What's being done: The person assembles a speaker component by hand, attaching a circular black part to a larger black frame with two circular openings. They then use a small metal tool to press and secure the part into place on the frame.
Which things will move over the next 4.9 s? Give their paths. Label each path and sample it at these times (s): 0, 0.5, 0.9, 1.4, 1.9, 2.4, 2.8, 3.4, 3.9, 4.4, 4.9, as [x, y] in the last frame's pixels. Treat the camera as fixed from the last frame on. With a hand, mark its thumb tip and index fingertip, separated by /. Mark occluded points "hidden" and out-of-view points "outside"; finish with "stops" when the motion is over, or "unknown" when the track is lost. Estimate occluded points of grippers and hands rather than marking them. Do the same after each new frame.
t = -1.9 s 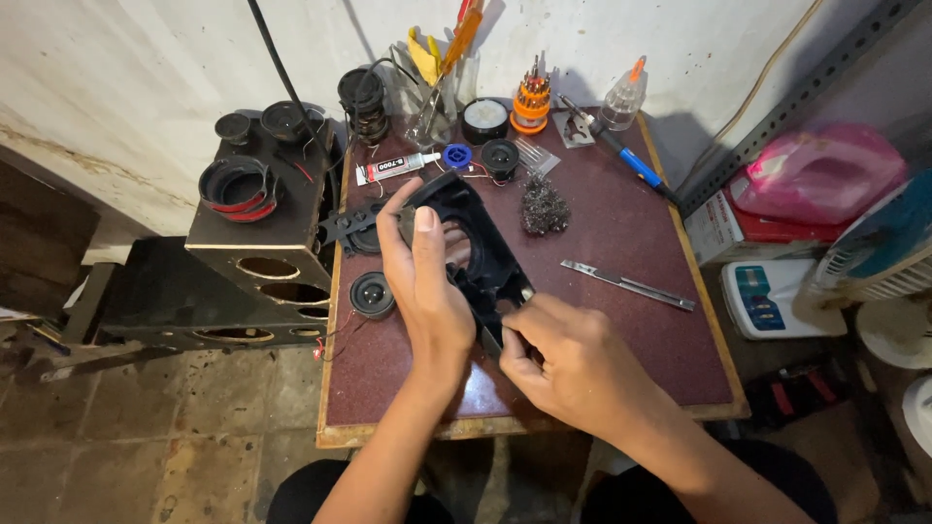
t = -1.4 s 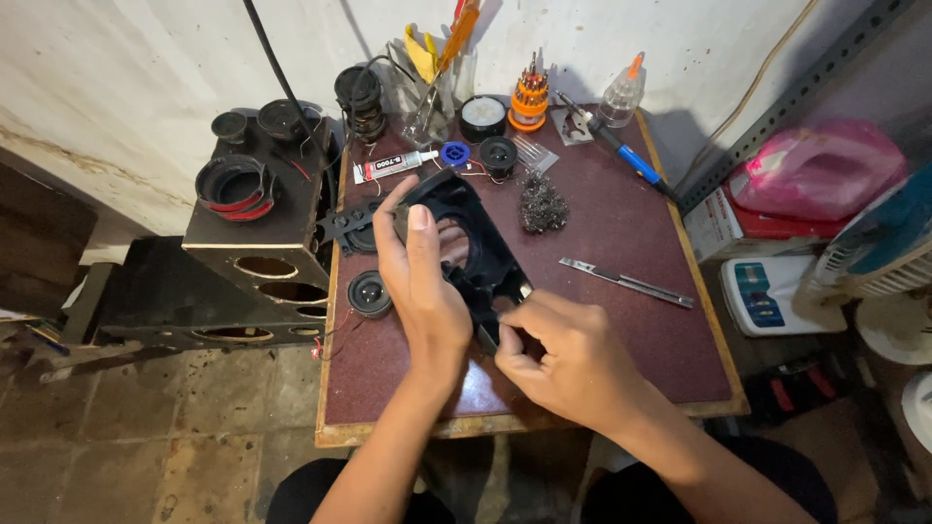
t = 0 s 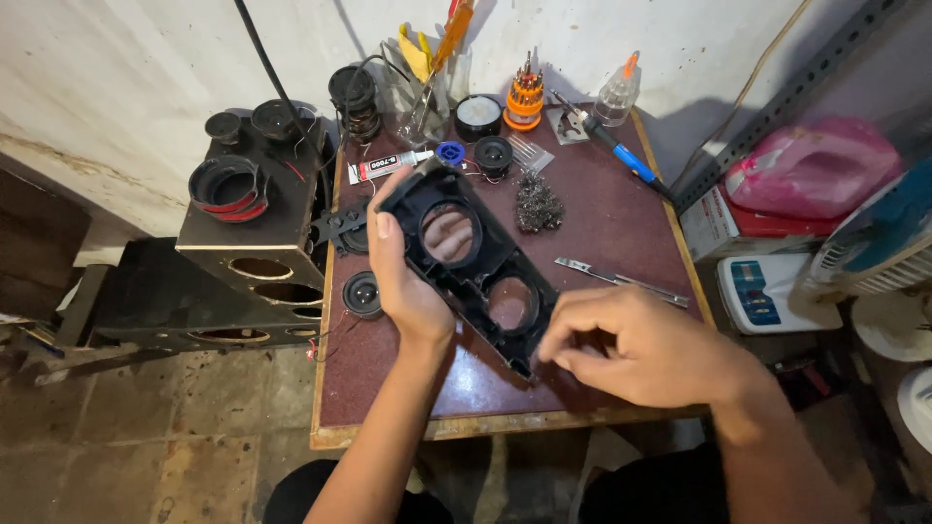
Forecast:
left hand: [381, 215]/[403, 169] [398, 232]/[403, 169] [400, 238]/[395, 174] [400, 236]/[397, 171] [403, 238]/[397, 171] [395, 236]/[389, 175] [400, 242]/[392, 179] [447, 297]/[396, 197] [433, 284]/[394, 192] [395, 266]/[382, 189] [362, 245]/[381, 181]
right hand: [566, 358]/[554, 363] [503, 324]/[505, 330] [506, 326]/[511, 336] [523, 317]/[520, 322] [516, 319]/[503, 319] [514, 315]/[501, 316] [515, 308]/[498, 311] [505, 307]/[511, 318] [509, 309]/[509, 320] [513, 300]/[507, 304] [518, 297]/[518, 299]

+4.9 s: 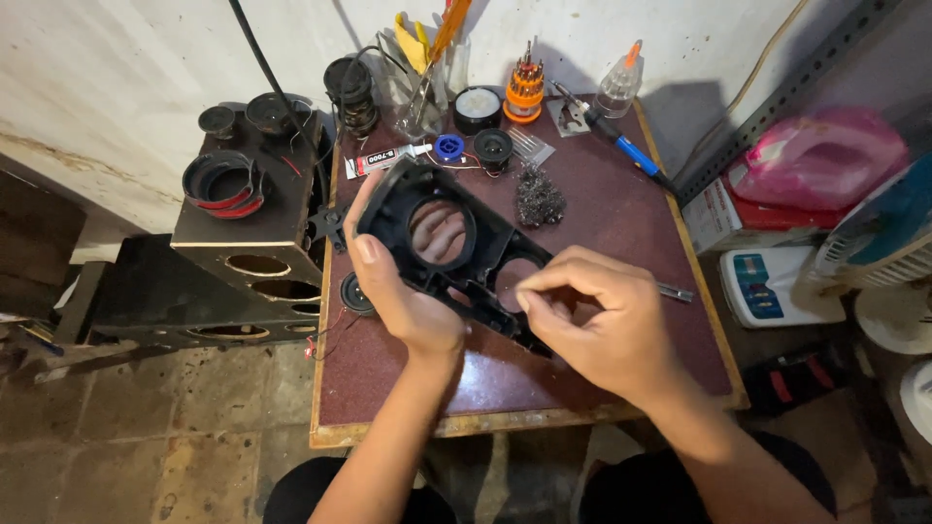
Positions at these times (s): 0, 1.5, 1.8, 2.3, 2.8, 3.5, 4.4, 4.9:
black plastic speaker frame with two round openings: [472, 262] [557, 200] [560, 201] [553, 203] [546, 209] [550, 209] [558, 213] [560, 209]
left hand: [358, 242]/[377, 175] [550, 241]/[543, 230] [547, 240]/[536, 225] [546, 241]/[531, 240] [542, 248]/[527, 247] [540, 249]/[525, 250] [508, 225]/[510, 230] [545, 240]/[544, 230]
right hand: [518, 294]/[518, 296] [590, 226]/[572, 193] [589, 222]/[565, 194] [595, 238]/[578, 191] [581, 251]/[566, 198] [579, 246]/[550, 196] [611, 225]/[583, 274] [612, 223]/[600, 270]

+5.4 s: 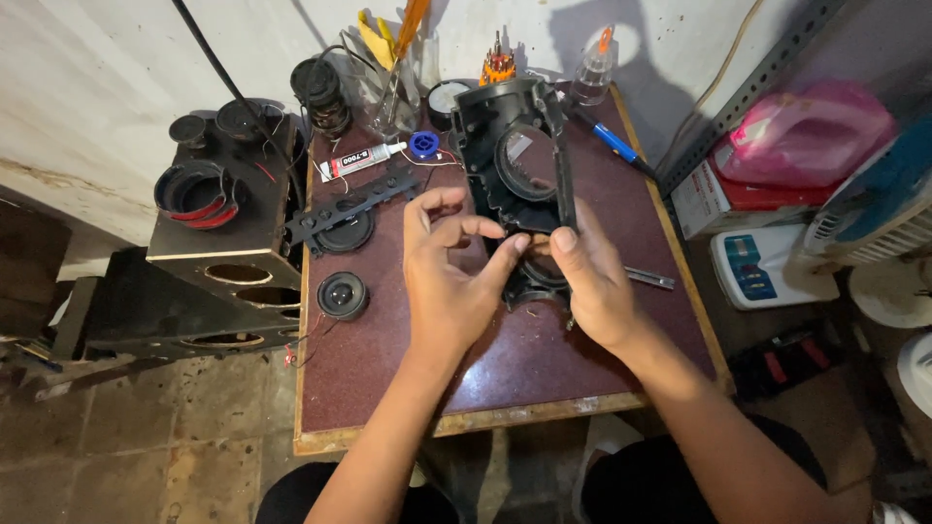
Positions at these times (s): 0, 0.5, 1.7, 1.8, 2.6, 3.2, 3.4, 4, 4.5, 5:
black plastic speaker frame with two round openings: [521, 201] [511, 205] [538, 201] [534, 202] [513, 200] [511, 202] [514, 200] [497, 212] [491, 214] [488, 215]
left hand: [520, 238]/[496, 233] [504, 239]/[487, 245] [514, 235]/[513, 221] [514, 235]/[510, 224] [504, 240]/[485, 240] [499, 239]/[478, 253] [504, 237]/[482, 246] [457, 214]/[450, 205] [447, 215]/[450, 211] [437, 224]/[445, 218]
right hand: [551, 228]/[529, 186] [546, 248]/[529, 192] [581, 224]/[562, 267] [570, 224]/[549, 250] [537, 258]/[535, 190] [533, 259]/[533, 192] [544, 251]/[532, 184] [528, 261]/[523, 193] [512, 280]/[516, 198] [510, 278]/[511, 198]

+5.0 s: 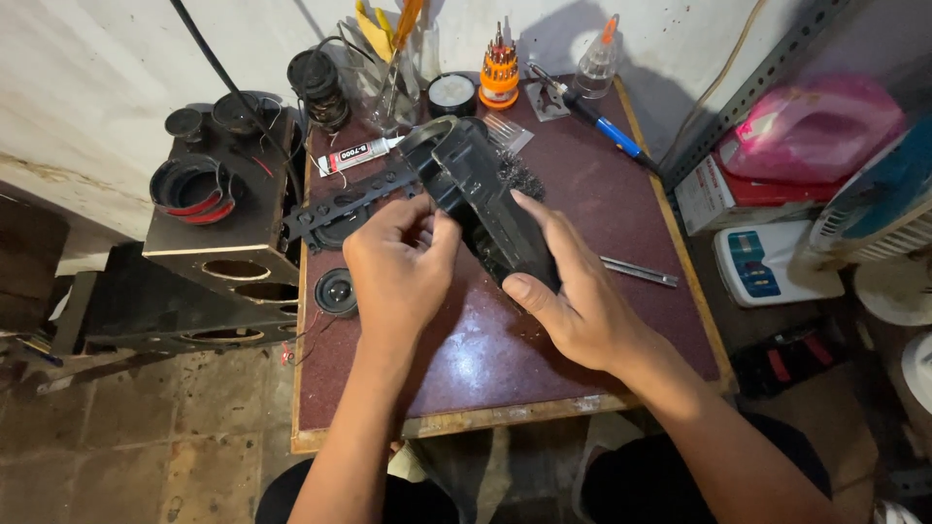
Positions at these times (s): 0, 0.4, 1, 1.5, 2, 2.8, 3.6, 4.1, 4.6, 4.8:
black plastic speaker frame with two round openings: [488, 211] [486, 212] [492, 211] [493, 214] [495, 215] [513, 222] [489, 236] [518, 229] [505, 224] [504, 205]
left hand: [435, 219]/[444, 214] [434, 219]/[442, 220] [440, 215]/[444, 214] [448, 214]/[447, 214] [450, 215]/[451, 222] [465, 212]/[463, 222] [442, 229]/[431, 250] [436, 197]/[444, 198] [386, 162]/[478, 182] [456, 297]/[467, 162]
right hand: [510, 276]/[512, 193] [508, 276]/[510, 194] [512, 268]/[519, 192] [519, 270]/[520, 195] [515, 265]/[518, 192] [529, 263]/[531, 206] [493, 277]/[505, 201] [550, 227]/[527, 197] [542, 205]/[508, 163] [548, 187]/[507, 142]

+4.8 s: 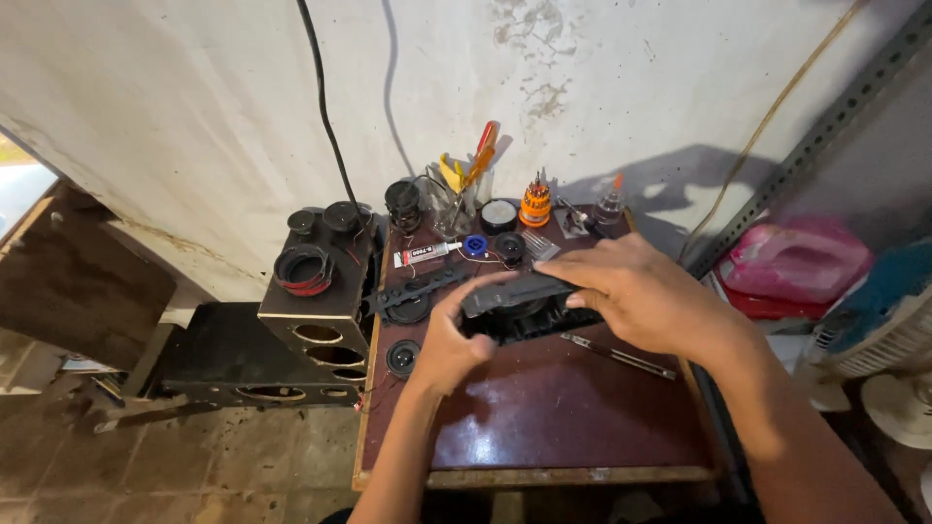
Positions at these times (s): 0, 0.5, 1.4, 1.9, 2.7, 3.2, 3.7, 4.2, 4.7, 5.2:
black plastic speaker frame with two round openings: [536, 307] [533, 273] [541, 285] [537, 280] [538, 271] [547, 286] [544, 282] [553, 287] stops
left hand: [505, 362]/[512, 276] [484, 288]/[481, 302] [502, 294]/[495, 309] [493, 294]/[488, 308] [501, 300]/[485, 311] [530, 314]/[503, 321] [528, 313]/[501, 318] [534, 325]/[512, 331] [532, 327]/[516, 332] [529, 320]/[510, 328]
right hand: [565, 298]/[540, 269] [530, 333]/[528, 320] [519, 337]/[525, 335] [515, 335]/[522, 332] [534, 328]/[525, 326] [528, 330]/[524, 336] [531, 330]/[524, 337] [530, 328]/[526, 340] [532, 329]/[531, 338] [536, 329]/[538, 334]

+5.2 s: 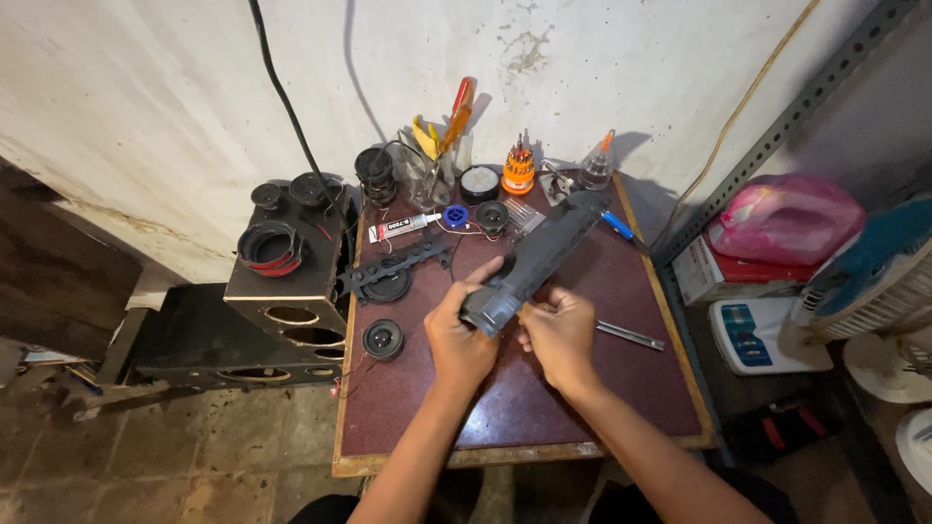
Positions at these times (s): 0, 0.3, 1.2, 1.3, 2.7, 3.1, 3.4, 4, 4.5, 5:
black plastic speaker frame with two round openings: [536, 262] [527, 258] [536, 264] [533, 263] [487, 275] [491, 294] [480, 313] [476, 310] [456, 294] [448, 286]
left hand: [510, 298]/[490, 307] [514, 287]/[489, 298] [520, 295]/[490, 300] [520, 296]/[490, 301] [432, 269]/[420, 235] [444, 270]/[439, 235] [455, 273]/[456, 239] [441, 280]/[448, 238] [414, 262]/[382, 215] [424, 268]/[357, 214]
right hand: [520, 304]/[522, 309] [528, 298]/[527, 300] [521, 306]/[516, 319] [523, 310]/[520, 322] [602, 278]/[596, 242] [587, 318]/[585, 287] [540, 366]/[557, 322] [543, 362]/[560, 339] [564, 326]/[561, 319] [559, 317]/[556, 315]

